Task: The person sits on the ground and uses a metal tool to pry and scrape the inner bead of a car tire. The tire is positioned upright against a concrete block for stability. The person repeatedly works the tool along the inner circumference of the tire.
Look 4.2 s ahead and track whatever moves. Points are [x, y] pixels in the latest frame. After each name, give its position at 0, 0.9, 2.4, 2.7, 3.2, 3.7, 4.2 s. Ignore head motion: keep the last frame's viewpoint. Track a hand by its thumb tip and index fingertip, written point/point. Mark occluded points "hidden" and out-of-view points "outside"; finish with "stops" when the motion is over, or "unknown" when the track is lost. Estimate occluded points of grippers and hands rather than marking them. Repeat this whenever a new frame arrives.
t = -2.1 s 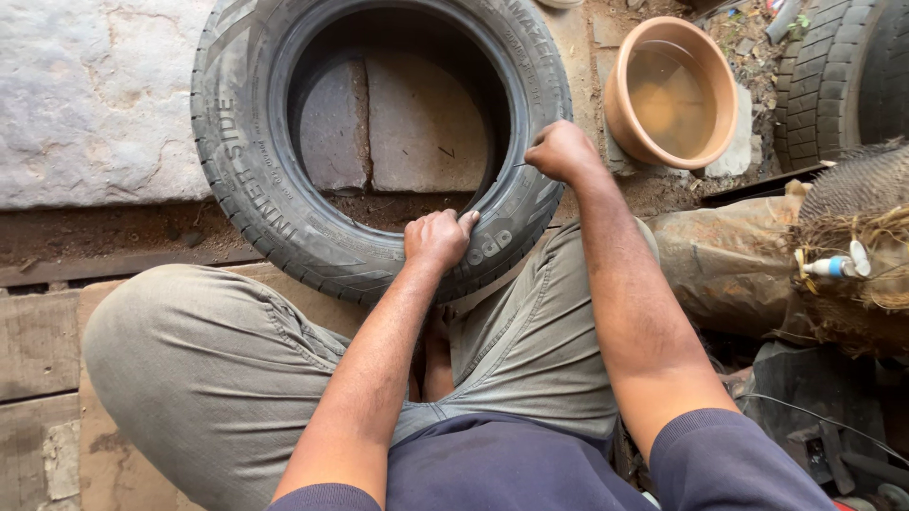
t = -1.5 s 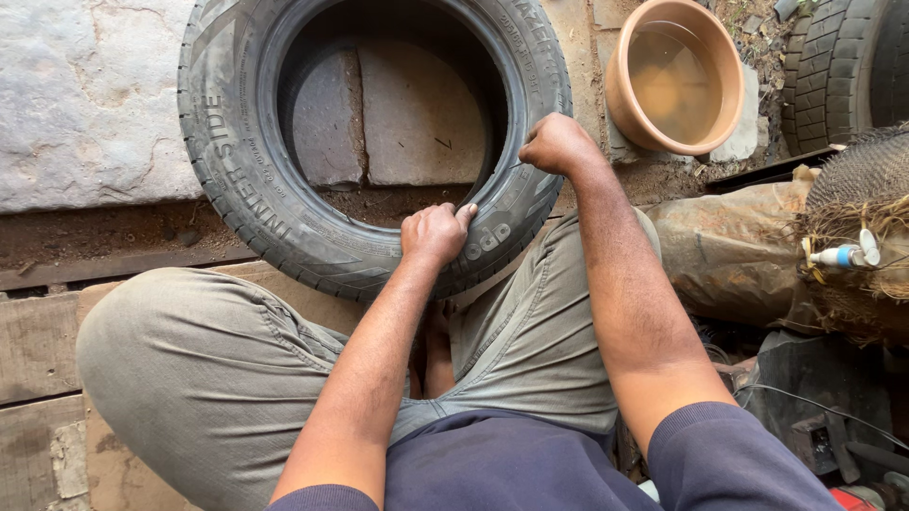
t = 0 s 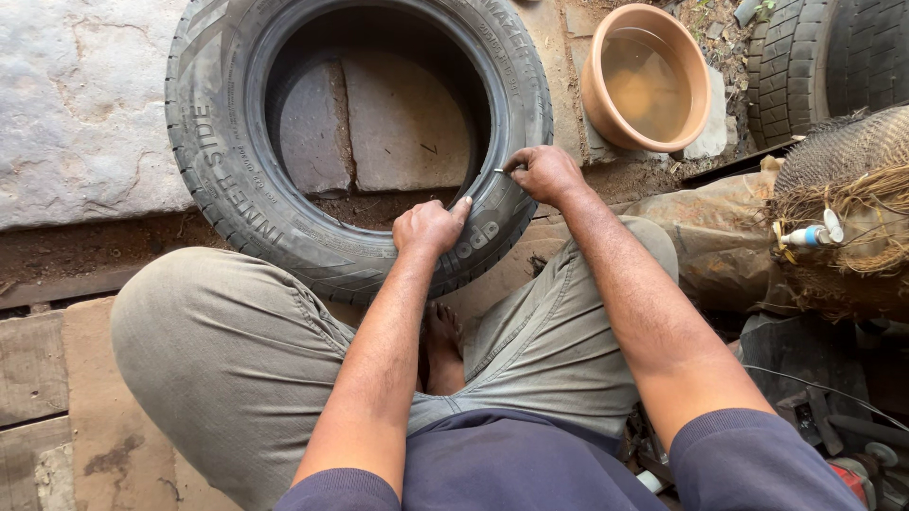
small thin metal tool: [503, 170] [504, 168] [506, 161] [506, 159] [507, 159] [491, 197] [486, 202]
left hand: [468, 199]/[440, 215] [466, 199]/[440, 219] [464, 199]/[441, 221] [464, 198]/[441, 220] [464, 197]/[441, 219] [457, 198]/[446, 211] [427, 211]/[413, 219]
right hand: [513, 177]/[506, 169] [512, 177]/[505, 171] [516, 170]/[507, 165] [516, 169]/[508, 165] [515, 169]/[507, 165] [500, 207]/[493, 197] [487, 217]/[480, 210]

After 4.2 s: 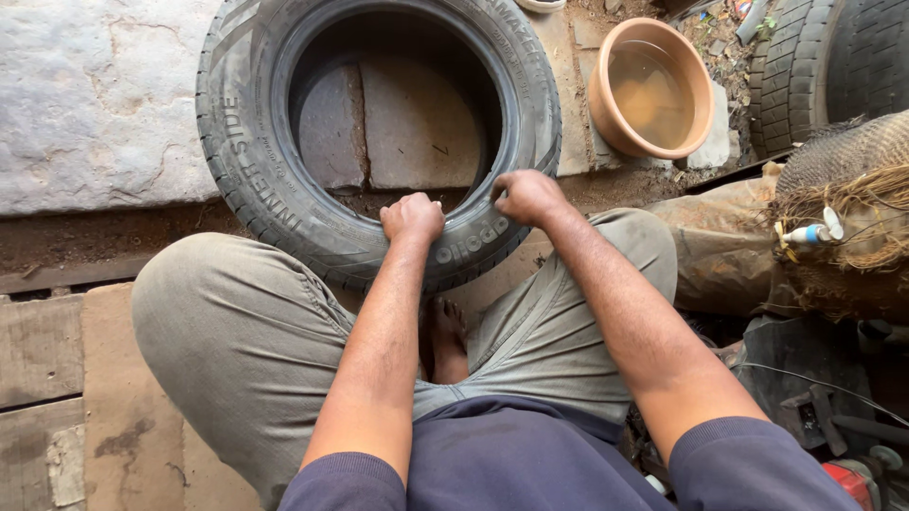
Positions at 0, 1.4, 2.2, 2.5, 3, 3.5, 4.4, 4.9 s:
small thin metal tool: [497, 196] [455, 219] [460, 208] [472, 206] [489, 193] [493, 148] [472, 175] [484, 186]
right hand: [497, 211]/[490, 204] [467, 217]/[457, 214] [472, 211]/[465, 208] [480, 210]/[481, 199] [496, 185]/[485, 178] [502, 161]/[510, 162] [458, 186]/[464, 193] [464, 199]/[459, 203]

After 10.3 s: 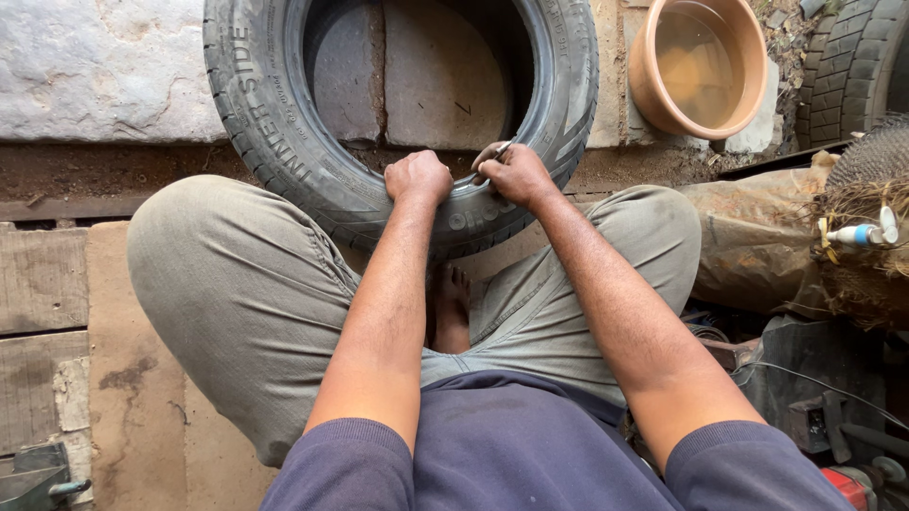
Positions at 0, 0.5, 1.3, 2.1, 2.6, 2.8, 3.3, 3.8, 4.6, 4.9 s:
small thin metal tool: [501, 152] [501, 153] [502, 152] [504, 160] [499, 177] [504, 176] [500, 179] [493, 181] [498, 172] [502, 168]
right hand: [488, 167]/[478, 169] [489, 164]/[479, 168] [489, 164]/[479, 169] [487, 168]/[476, 173] [484, 181]/[491, 174] [487, 182]/[486, 179] [483, 183]/[481, 182] [478, 185]/[478, 183] [484, 182]/[482, 178] [486, 174]/[486, 175]

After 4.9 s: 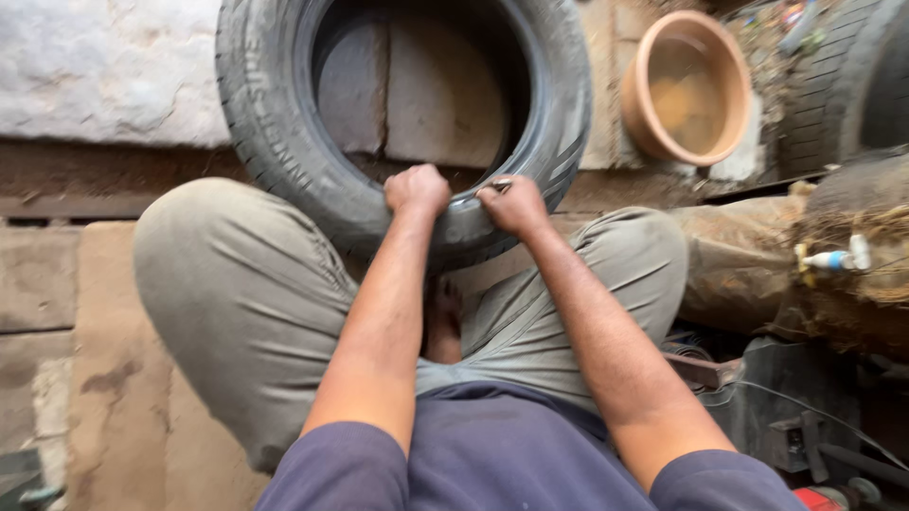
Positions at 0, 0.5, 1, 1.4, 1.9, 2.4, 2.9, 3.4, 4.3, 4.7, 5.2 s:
grey Apollo car tire: [406, 74] [409, 74] [407, 73] [410, 73] [411, 77] [427, 81] [427, 81] [424, 74] [417, 74] stops
small thin metal tool: [498, 185] [496, 184] [494, 185] [486, 230] [475, 217] [501, 189] [499, 156] [494, 200] [476, 209] stops
left hand: [435, 184]/[431, 183] [433, 183]/[430, 183] [433, 188]/[428, 187] [435, 187]/[428, 184] [446, 176]/[429, 174] [468, 164]/[462, 165] [512, 159]/[505, 165] [449, 151]/[434, 153] [441, 189]/[429, 186] stops
right hand: [483, 190]/[482, 190] [479, 195]/[481, 193] [478, 192]/[481, 190] [477, 218]/[466, 208] [465, 232]/[471, 216] [485, 200]/[493, 186] [506, 176]/[500, 161] [499, 214]/[497, 192] [482, 218]/[478, 206] stops

